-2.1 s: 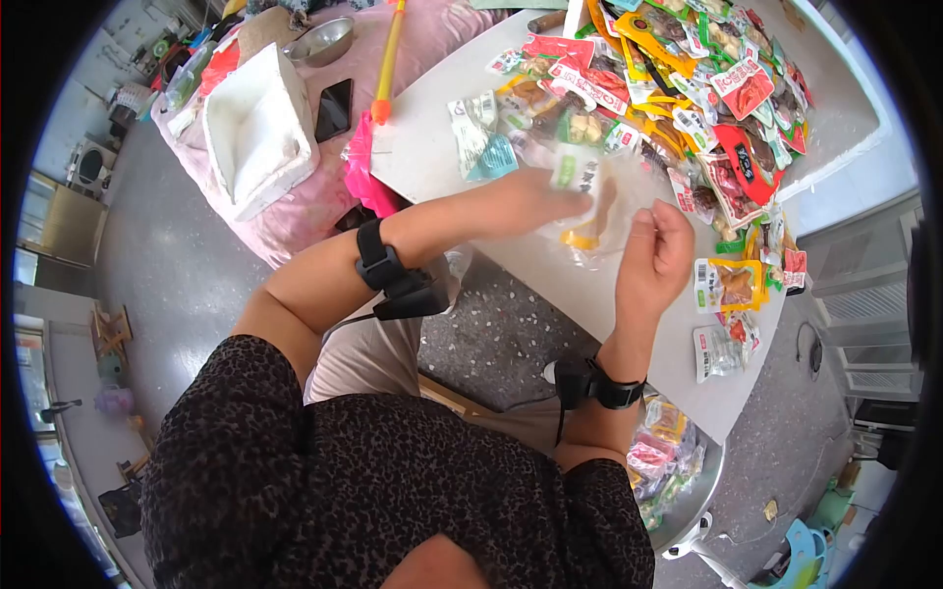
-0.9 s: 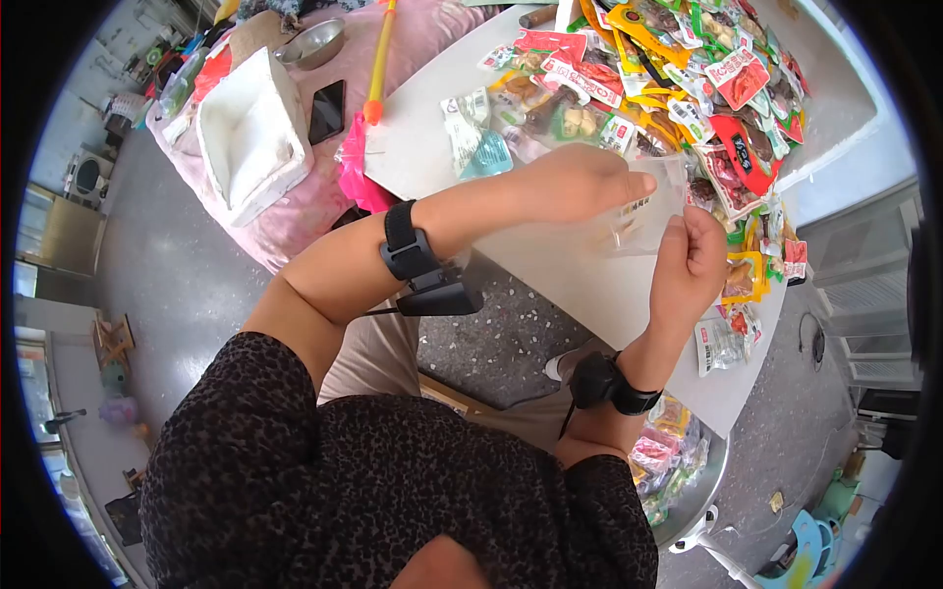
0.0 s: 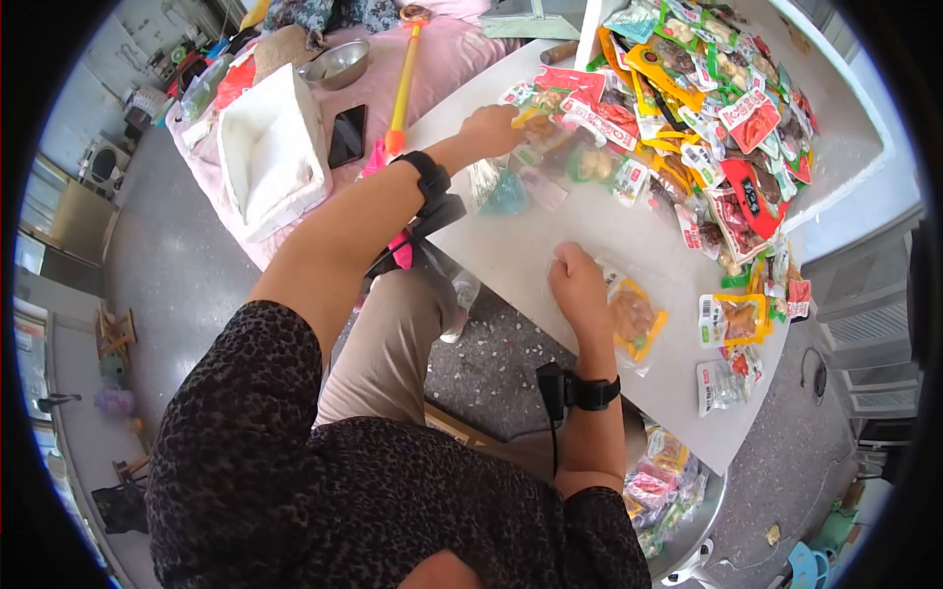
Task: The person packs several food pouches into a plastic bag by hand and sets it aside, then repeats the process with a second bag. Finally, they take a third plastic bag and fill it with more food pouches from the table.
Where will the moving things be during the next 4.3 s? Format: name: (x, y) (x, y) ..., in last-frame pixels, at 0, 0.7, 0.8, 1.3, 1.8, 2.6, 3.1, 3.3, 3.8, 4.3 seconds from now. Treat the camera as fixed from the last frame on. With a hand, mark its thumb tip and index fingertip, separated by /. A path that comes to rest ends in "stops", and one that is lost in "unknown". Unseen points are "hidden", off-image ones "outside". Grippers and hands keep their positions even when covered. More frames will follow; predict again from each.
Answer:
yellow-edged food pouch: (536, 124) (529, 116) (529, 109) (505, 228) (520, 245) (507, 256) (503, 274) (511, 256) (510, 276) (528, 283)
left hand: (521, 136)/(513, 116) (526, 102)/(520, 102) (518, 96)/(514, 96) (476, 198)/(473, 200) (497, 219)/(496, 220) (476, 273)/(468, 239) (484, 263)/(486, 250) (487, 241)/(493, 229) (490, 260)/(492, 248) (508, 268)/(514, 256)
right hand: (561, 261)/(561, 255) (566, 262)/(566, 254) (571, 260)/(571, 252) (577, 261)/(579, 251) (582, 263)/(587, 253) (571, 266)/(574, 256) (568, 272)/(570, 257) (566, 274)/(568, 260) (578, 274)/(583, 262) (543, 289)/(545, 268)

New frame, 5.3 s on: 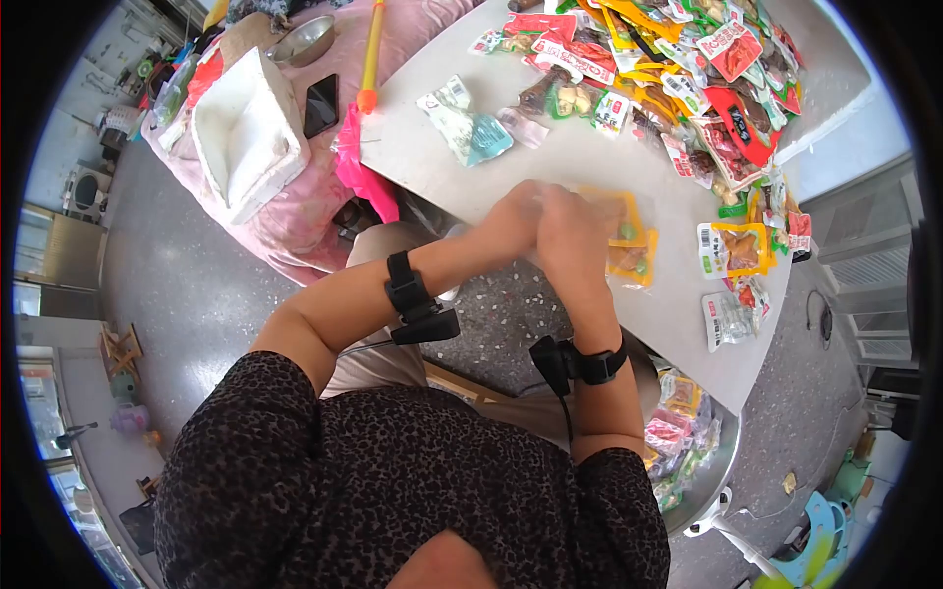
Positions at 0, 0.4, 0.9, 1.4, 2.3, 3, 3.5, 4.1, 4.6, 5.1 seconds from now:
yellow-edged food pouch: (628, 261) (629, 267) (630, 264) (633, 270) (638, 264) (641, 281) (625, 279) stops
yellow-edged food pouch: (609, 216) (616, 221) (621, 219) (626, 225) (632, 221) (630, 237) (621, 237) stops
clear pouch of dark meat with red label: (663, 140) (663, 140) (663, 140) (663, 140) (663, 140) (663, 140) (663, 140) (660, 135) (655, 158) (634, 173)
left hand: (556, 215)/(555, 203) (553, 239)/(555, 211) (550, 234)/(543, 230) (549, 240)/(555, 233) (586, 250)/(592, 230) (562, 273)/(578, 270) (512, 169)/(523, 167) (614, 130)/(636, 121) (601, 136)/(606, 133) (627, 119)/(631, 112)
right hand: (547, 209)/(548, 195) (553, 211)/(553, 195) (550, 210)/(550, 190) (555, 203)/(555, 189) (562, 210)/(565, 186) (560, 208)/(559, 192) (548, 206)/(548, 194) stops

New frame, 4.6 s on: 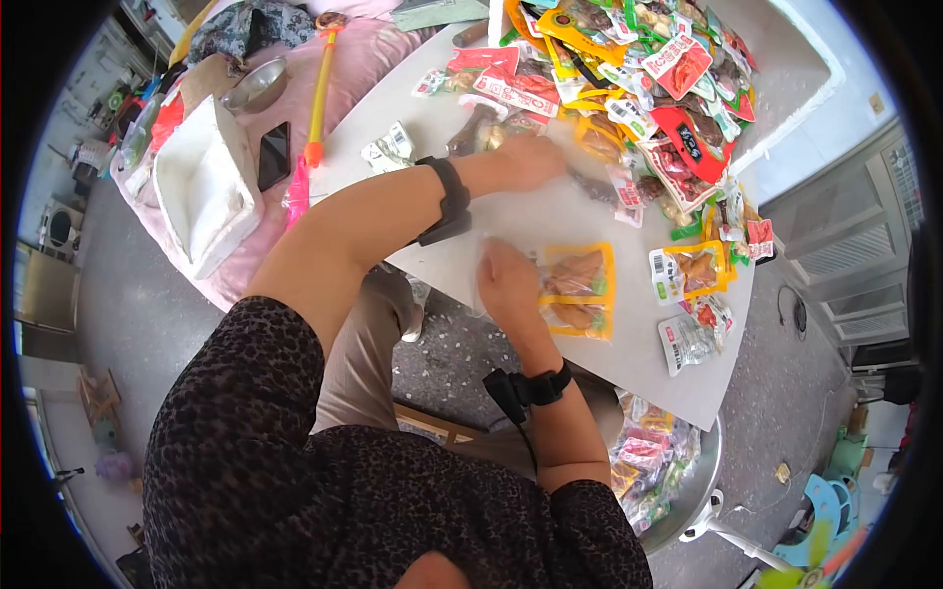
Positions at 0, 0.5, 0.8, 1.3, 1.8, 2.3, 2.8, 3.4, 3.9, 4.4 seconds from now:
clear bag filled with yellow pouches: (598, 137) (598, 137) (602, 143) (587, 142) (517, 185) (500, 204) (442, 153) (526, 435) (632, 525) (672, 521)
clear pouch of dark meat with red label: (601, 190) (579, 208) stops
left hand: (545, 173)/(549, 170) (571, 152)/(575, 144) (577, 145)/(580, 142) (577, 150)/(573, 147) (467, 196)/(468, 187) (478, 217)/(495, 195) (436, 170)/(458, 140) (406, 376)/(432, 361) (395, 357)/(412, 346) (395, 355)/(410, 343)
right hand: (488, 260)/(487, 246) (487, 258)/(486, 242) (486, 260)/(486, 243) (486, 258)/(485, 243) (485, 257)/(484, 243) (488, 247)/(491, 238) (578, 277)/(593, 259) (586, 419)/(594, 409) (623, 530)/(630, 534) (690, 523)/(687, 522)

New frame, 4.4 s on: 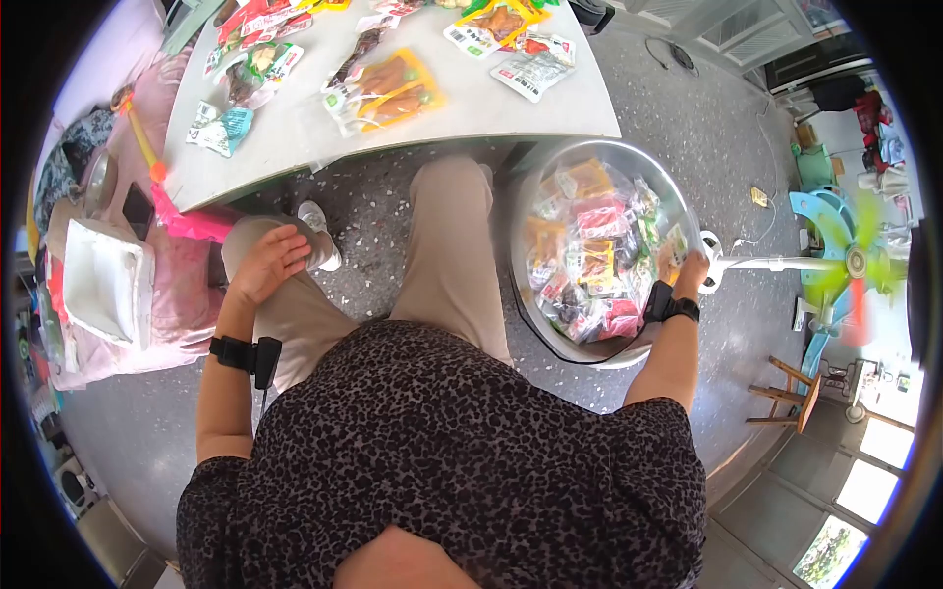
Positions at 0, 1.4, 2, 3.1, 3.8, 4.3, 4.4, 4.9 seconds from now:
yellow-edged food pouch: (392, 109) (392, 109) (392, 109) hidden (410, 107) (402, 105) (401, 102) (422, 96)
yellow-edged food pouch: (494, 25) (494, 25) (494, 25) (288, 173) (239, 222) (254, 202) (238, 197) (295, 179)
left hand: (285, 241)/(296, 228) (275, 206)/(290, 193) (300, 221)/(313, 211) (259, 190)/(267, 179) (221, 240)/(224, 229) (239, 227)/(243, 215) (231, 226)/(226, 207) (283, 229)/(285, 202)
right hand: (689, 249)/(687, 253) (405, 23)/(408, 17) (491, 7)/(513, 5) (322, 124)/(320, 127) (314, 151)/(322, 145) (319, 156)/(327, 155) (316, 151)/(326, 150) (350, 135)/(348, 139)

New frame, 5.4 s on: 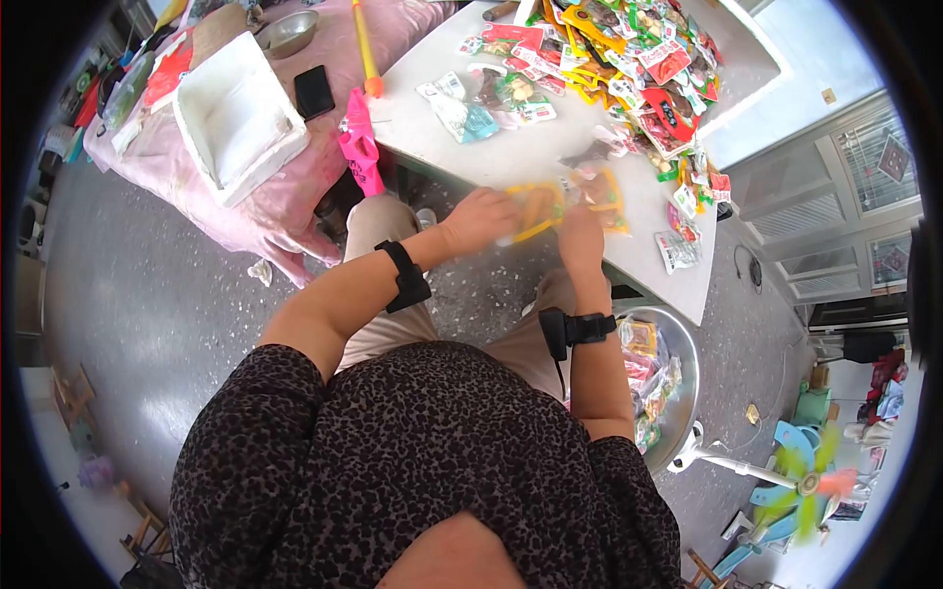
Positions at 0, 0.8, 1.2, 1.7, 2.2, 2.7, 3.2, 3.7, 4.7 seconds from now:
clear plastic zip bag: (589, 200) (587, 206) (586, 205) (592, 205) (599, 205) (596, 207) (589, 229) (544, 246) (668, 396)
yellow-edged food pouch: (533, 209) (561, 206) (562, 204) (587, 199) hidden hidden hidden hidden hidden
left hand: (500, 230)/(518, 224) (524, 238)/(539, 230) (524, 214)/(529, 198) (557, 221)/(561, 210) (567, 228)/(567, 222) (551, 204)/(573, 189) (571, 209)/(569, 203) (561, 221)/(556, 213) (404, 210)/(403, 199)
right hand: (567, 215)/(570, 219) (552, 223)/(555, 221) (564, 218)/(563, 220) (575, 221)/(576, 219) (586, 219)/(587, 217) (632, 196)/(630, 195) (638, 219)/(632, 222) (589, 264)/(593, 241) (667, 402)/(667, 404)

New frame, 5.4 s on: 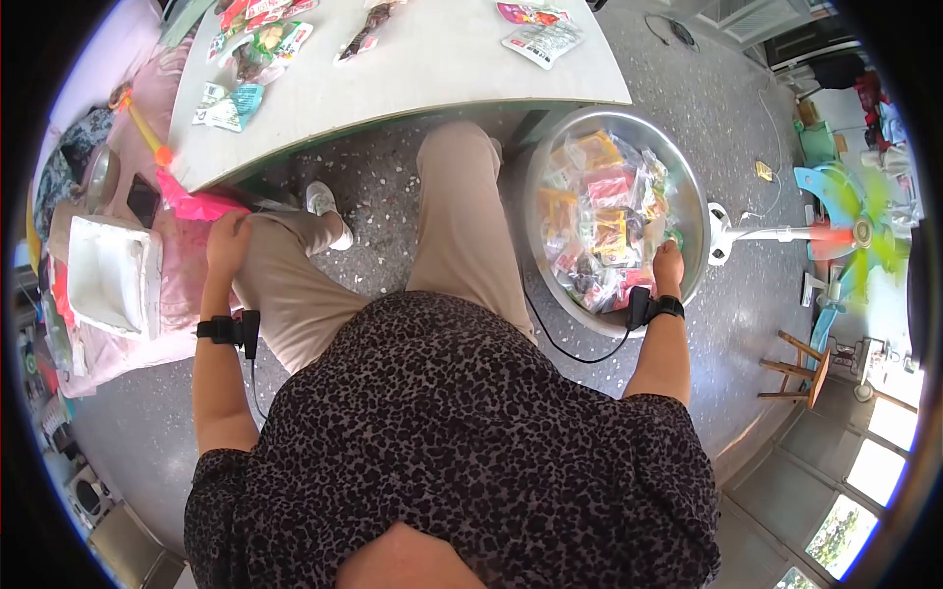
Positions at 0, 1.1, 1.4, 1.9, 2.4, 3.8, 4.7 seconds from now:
clear plastic zip bag: hidden hidden hidden (136, 265) (125, 227) (263, 100) (310, 12)
left hand: (246, 222)/(243, 213) (231, 222)/(228, 216) (157, 232)/(152, 227) (131, 263)/(130, 269) (111, 208)/(116, 208) (300, 97)/(297, 104) (341, 25)/(348, 8)
right hand: (659, 247)/(661, 249) (283, 105)/(283, 98) (271, 120)/(271, 115) (279, 122)/(277, 117) (279, 118)/(279, 113) (301, 80)/(295, 89) outside

